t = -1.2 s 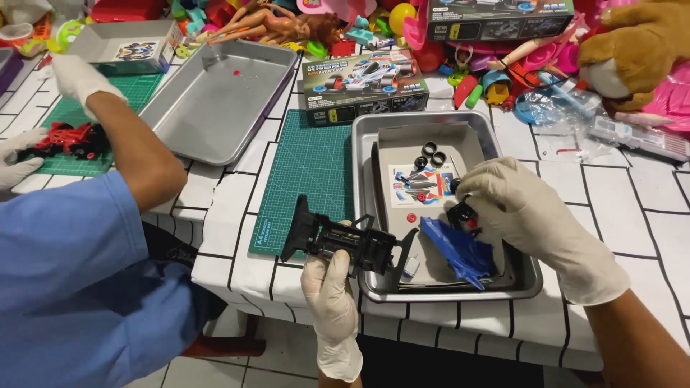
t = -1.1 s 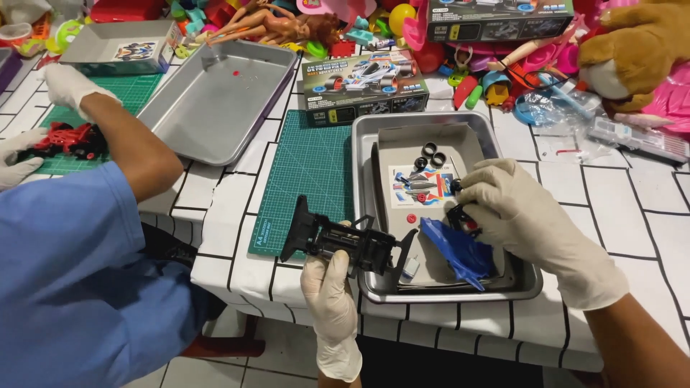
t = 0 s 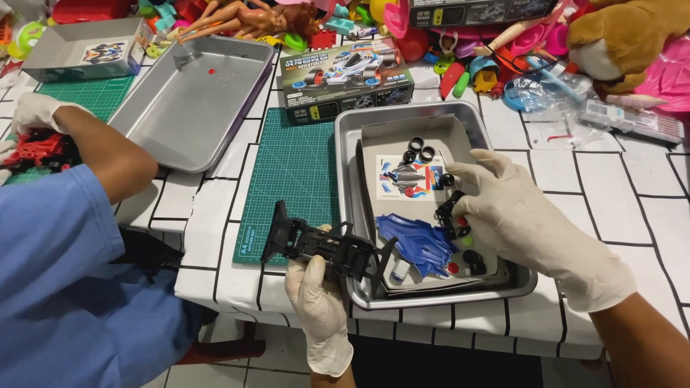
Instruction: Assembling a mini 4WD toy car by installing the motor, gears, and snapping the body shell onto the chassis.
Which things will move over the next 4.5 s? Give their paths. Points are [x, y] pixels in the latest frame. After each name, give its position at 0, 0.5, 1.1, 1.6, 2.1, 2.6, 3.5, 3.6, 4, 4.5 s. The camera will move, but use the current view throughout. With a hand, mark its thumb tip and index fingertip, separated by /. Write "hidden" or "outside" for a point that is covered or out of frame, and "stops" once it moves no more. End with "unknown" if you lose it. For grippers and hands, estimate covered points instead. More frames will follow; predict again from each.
black toy car chassis: [327, 247] [326, 248] [328, 246] [326, 246] [327, 244] [323, 246] [315, 271] [314, 267] [304, 242] [310, 254]
blue car body shell: [417, 242] [417, 242] [417, 242] [417, 242] [417, 242] [417, 242] [393, 182] [392, 176] [394, 141] [411, 149]
small black wheel: [446, 182] [446, 188] [409, 187] stops
small black plastic cover piece: [444, 213] [430, 192] stops
left hand: [319, 259]/[317, 231] [318, 257]/[318, 232] [319, 259]/[318, 231] [319, 257]/[318, 231] [319, 256]/[318, 230] [317, 257]/[315, 230] [304, 272]/[309, 251] [303, 265]/[317, 245] [297, 250]/[315, 227] [305, 254]/[319, 234]
right hand: [477, 209]/[455, 215] [486, 204]/[458, 205] [477, 200]/[477, 202] [473, 186]/[466, 179] [457, 199]/[463, 205] [473, 229]/[472, 243] [452, 253]/[442, 255] [453, 245]/[447, 245] [444, 224]/[432, 214] [445, 244]/[449, 234]

